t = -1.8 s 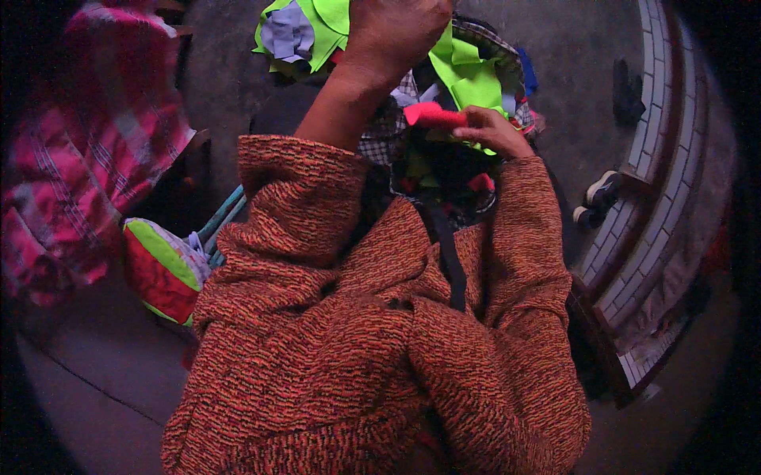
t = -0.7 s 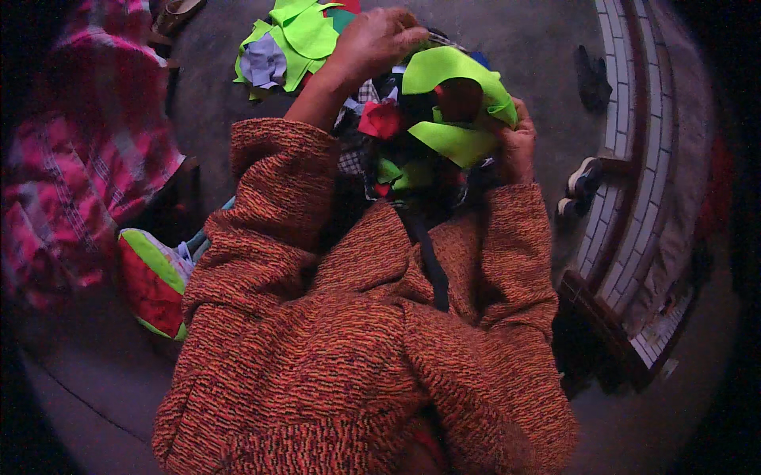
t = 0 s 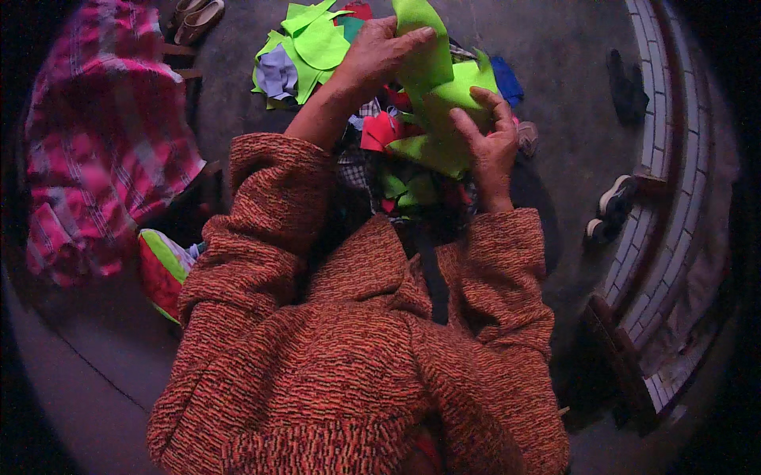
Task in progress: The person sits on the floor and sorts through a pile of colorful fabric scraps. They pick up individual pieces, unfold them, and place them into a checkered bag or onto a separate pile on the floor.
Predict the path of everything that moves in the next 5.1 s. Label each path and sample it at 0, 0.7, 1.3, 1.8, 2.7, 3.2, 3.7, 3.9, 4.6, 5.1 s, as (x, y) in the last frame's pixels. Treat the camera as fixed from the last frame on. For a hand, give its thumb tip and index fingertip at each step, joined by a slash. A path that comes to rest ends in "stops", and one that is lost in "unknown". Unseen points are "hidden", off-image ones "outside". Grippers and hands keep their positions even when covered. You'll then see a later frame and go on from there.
long neon green fabric strip: (442, 83) (442, 74) (450, 92) (451, 88) (233, 17) (250, 43) (264, 51) (270, 54) (287, 64) (287, 64)
wide neon green fabric piece: hidden hidden hidden hidden (436, 139) (436, 139) (436, 139) (431, 137) (479, 100) (488, 84)
left hand: (433, 34)/(435, 42) (362, 0)/outside (395, 20)/(404, 15) (471, 87)/(469, 73) (228, 5)/outside (233, 28)/(227, 29) (244, 5)/(246, 1) (242, 5)/(244, 1) outside (466, 41)/(462, 32)
right hand: (460, 115)/(473, 95) (514, 109)/(533, 92) (528, 103)/(541, 91) (505, 98)/(498, 58) (524, 80)/(520, 67) (509, 82)/(511, 71) (444, 135)/(463, 90) (451, 135)/(450, 115) (523, 112)/(511, 96) (544, 102)/(522, 79)

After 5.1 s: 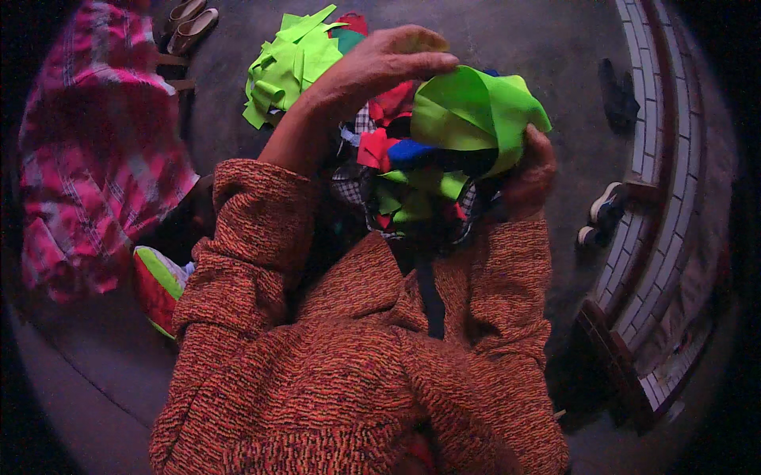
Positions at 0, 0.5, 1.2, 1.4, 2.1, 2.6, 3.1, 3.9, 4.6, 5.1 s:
wide neon green fabric piece: (473, 109) (465, 96) (455, 86) (444, 90) (340, 36) (361, 18) (416, 49) (392, 50) (380, 39) (397, 43)
neon green fabric piece: hidden (452, 50) (400, 101) (400, 101) (400, 101) (418, 99) (480, 124) (411, 44) (385, 39) (405, 47)
dark navy fabric piece: (464, 159) (464, 159) (464, 159) (464, 159) (464, 159) (464, 159) (464, 159) (464, 159) (432, 107) (502, 87)
left hand: (449, 63)/(447, 49) (426, 73)/(439, 63) (451, 90)/(445, 79) (464, 73)/(457, 65) outside (353, 5)/(364, 6) (424, 42)/(432, 48) outside outside outside
right hand: (535, 123)/(513, 97) (481, 114)/(478, 98) (475, 116)/(473, 96) (475, 108)/(463, 91) (428, 121)/(423, 85) (442, 97)/(438, 92) (522, 106)/(489, 85) (438, 119)/(441, 100) (460, 97)/(446, 92) (547, 94)/(524, 70)

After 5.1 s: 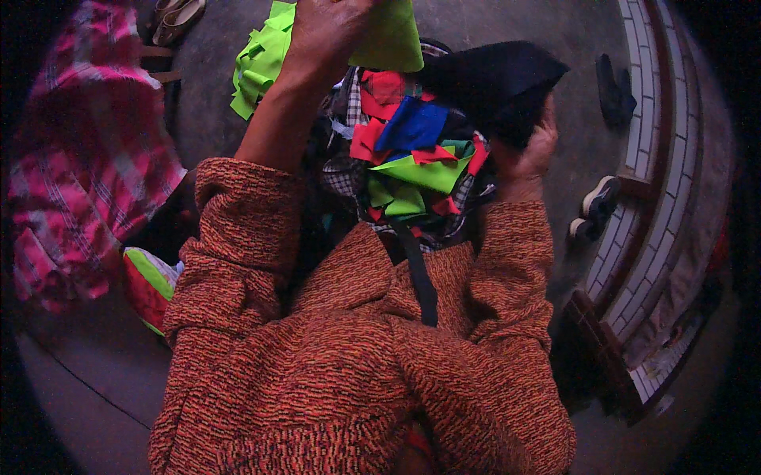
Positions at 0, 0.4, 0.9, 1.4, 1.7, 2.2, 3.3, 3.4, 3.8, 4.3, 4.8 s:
wide neon green fabric piece: (390, 36) (416, 94) (371, 72) (326, 54) (300, 45) (310, 54) hidden hidden hidden hidden hidden
neon green fabric piece: (398, 42) (417, 104) hidden hidden hidden hidden hidden hidden hidden hidden hidden
dark navy fabric piece: (499, 83) (487, 72) (444, 84) (329, 63) (263, 42) (274, 55) stops
blue fabric piece: (413, 125) (413, 125) (413, 125) (413, 125) (413, 125) (405, 119) (370, 79) (367, 79) (361, 70) (353, 60) (366, 55)
small neon green fabric piece: (426, 172) (426, 172) (426, 172) (426, 172) (426, 172) (426, 172) (426, 172) (426, 172) (405, 153) (452, 99) (454, 83)
left hand: outside (461, 40)/(456, 54) (450, 53)/(458, 48) outside (237, 3)/outside outside outside outside outside/(364, 0) outside (390, 17)/outside
right hand: (546, 93)/(523, 66) (526, 85)/(499, 55) (467, 98)/(447, 69) (437, 101)/(441, 92) (431, 132)/(443, 122) (437, 113)/(438, 105) (440, 162)/(442, 112) (429, 192)/(424, 132) (447, 147)/(436, 131) (463, 104)/(455, 108) (467, 96)/(462, 85)

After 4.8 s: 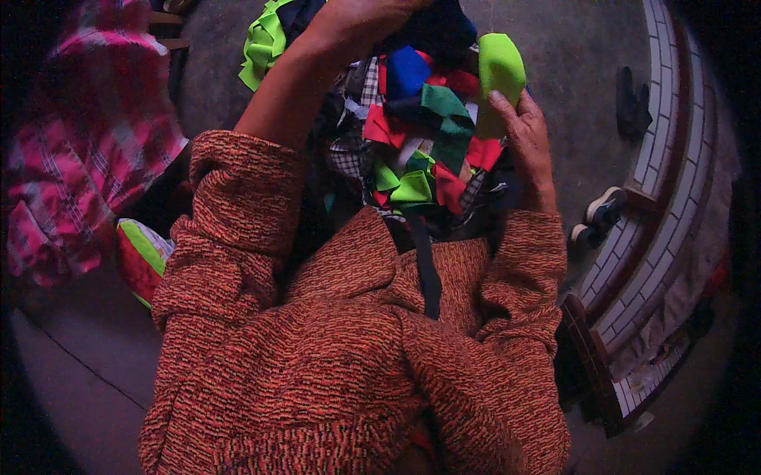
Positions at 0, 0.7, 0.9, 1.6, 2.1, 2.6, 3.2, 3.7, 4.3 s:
blue fabric piece: (440, 30) (483, 28) (474, 22) hidden hidden hidden (492, 11) (506, 33) hidden
small neon green fabric piece: (499, 77) (492, 58) (474, 54) (417, 5) (406, 4) (409, 3) (474, 20) (463, 62) hidden
dark green fabric piece: (449, 121) (449, 121) (449, 121) (449, 121) (449, 121) (450, 136) (501, 125) (543, 78) (430, 150)
dark navy fabric strip: (407, 109) (407, 109) (407, 109) (407, 109) (407, 109) (440, 95) (507, 68) (507, 64) (417, 57)
left hand: outside (502, 57)/(491, 53) (457, 49)/(462, 35) outside outside outside (494, 49)/(490, 33) (502, 104)/(505, 76) (377, 24)/(381, 5)
right hand: (498, 91)/(492, 80) (486, 96)/(483, 75) (484, 93)/(482, 72) (433, 128)/(422, 107) (449, 114)/(453, 91) (486, 109)/(478, 102) (545, 87)/(521, 57) (501, 89)/(509, 84) (495, 81)/(506, 48)

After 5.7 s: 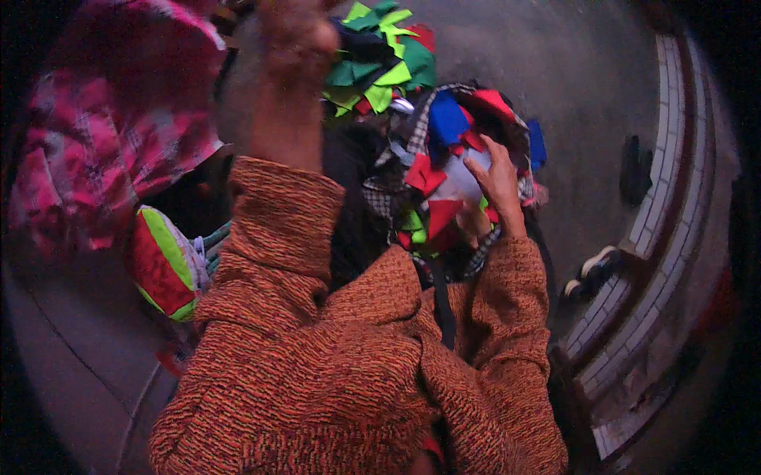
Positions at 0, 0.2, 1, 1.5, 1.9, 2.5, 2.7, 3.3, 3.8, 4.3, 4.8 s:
royal blue fabric scrap: (448, 118) (451, 127) (460, 156) (544, 232) (528, 264) (476, 306) (479, 279) (467, 297) (466, 278) (521, 303) (490, 304)
red fabric scrap: hidden hidden hidden (559, 183) (497, 218) (502, 209) hidden hidden hidden (462, 217) (473, 207)
left hand: (293, 48)/(302, 17) (533, 71)/(563, 83) (452, 434)/(519, 446) outside (427, 292)/(436, 275) (468, 249)/(474, 224) (466, 224)/(472, 205) (473, 235)/(478, 220) (460, 231)/(466, 218) (459, 212)/(466, 203) (460, 228)/(479, 193)
right hand: (468, 161)/(484, 136) (452, 141)/(474, 120) (480, 182)/(480, 156) (552, 202)/(547, 186) (551, 227)/(541, 203) (506, 239)/(485, 214) (479, 231)/(483, 209) (463, 238)/(488, 219) (482, 226)/(481, 213) (557, 246)/(568, 239) (468, 234)/(486, 219)

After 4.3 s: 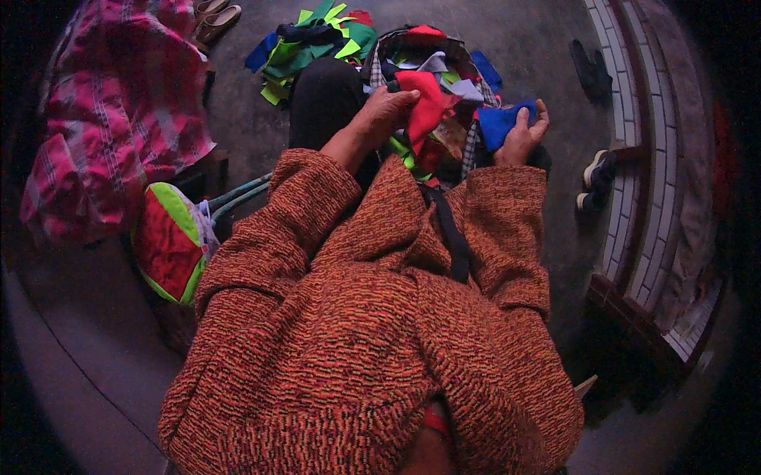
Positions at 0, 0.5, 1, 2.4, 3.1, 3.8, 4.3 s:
royal blue fabric scrap: (502, 122) (455, 93) hidden (496, 142) (485, 140) (474, 137) hidden
red fabric scrap: (426, 102) (432, 93) (445, 93) (488, 104) (447, 86) (463, 104) (467, 81)
left hand: (419, 94)/(424, 92) (430, 116)/(434, 87) (435, 112)/(439, 100) (426, 101)/(426, 88) (439, 101)/(439, 93) (421, 96)/(430, 94) (416, 92)/(430, 91)
right hand: (525, 108)/(532, 101) (435, 110)/(448, 98) (440, 109)/(447, 107) (531, 103)/(497, 82) (451, 109)/(452, 105) (492, 104)/(483, 93) (461, 110)/(462, 98)

